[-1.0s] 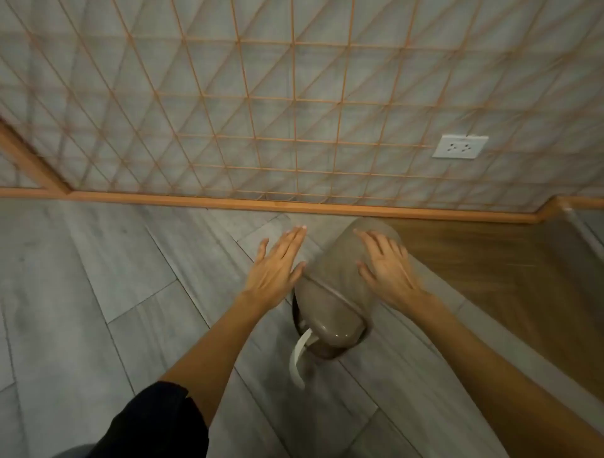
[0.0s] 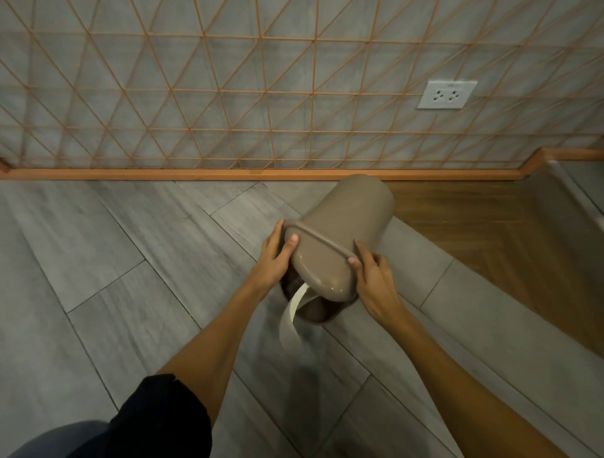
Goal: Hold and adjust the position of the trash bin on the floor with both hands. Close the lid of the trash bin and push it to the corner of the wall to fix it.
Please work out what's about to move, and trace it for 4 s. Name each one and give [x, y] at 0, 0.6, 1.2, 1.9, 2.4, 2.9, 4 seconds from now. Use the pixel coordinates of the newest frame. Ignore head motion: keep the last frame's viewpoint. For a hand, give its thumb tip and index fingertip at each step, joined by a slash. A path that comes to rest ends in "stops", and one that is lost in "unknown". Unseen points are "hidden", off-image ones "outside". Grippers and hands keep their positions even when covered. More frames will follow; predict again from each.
brown trash bin with white swing lid: [335, 247] [308, 233] [320, 233] [334, 236] [334, 235] [333, 213] [322, 163]
left hand: [297, 232]/[285, 217] [309, 166]/[295, 154] [340, 164]/[329, 166] [341, 182]/[334, 173] [344, 264]/[288, 192] [337, 235]/[294, 173] [325, 164]/[292, 110]
right hand: [353, 256]/[357, 240] [367, 210]/[353, 215] [384, 227]/[370, 231] [402, 224]/[397, 223] [340, 278]/[359, 189] [338, 242]/[357, 171] [332, 170]/[342, 106]

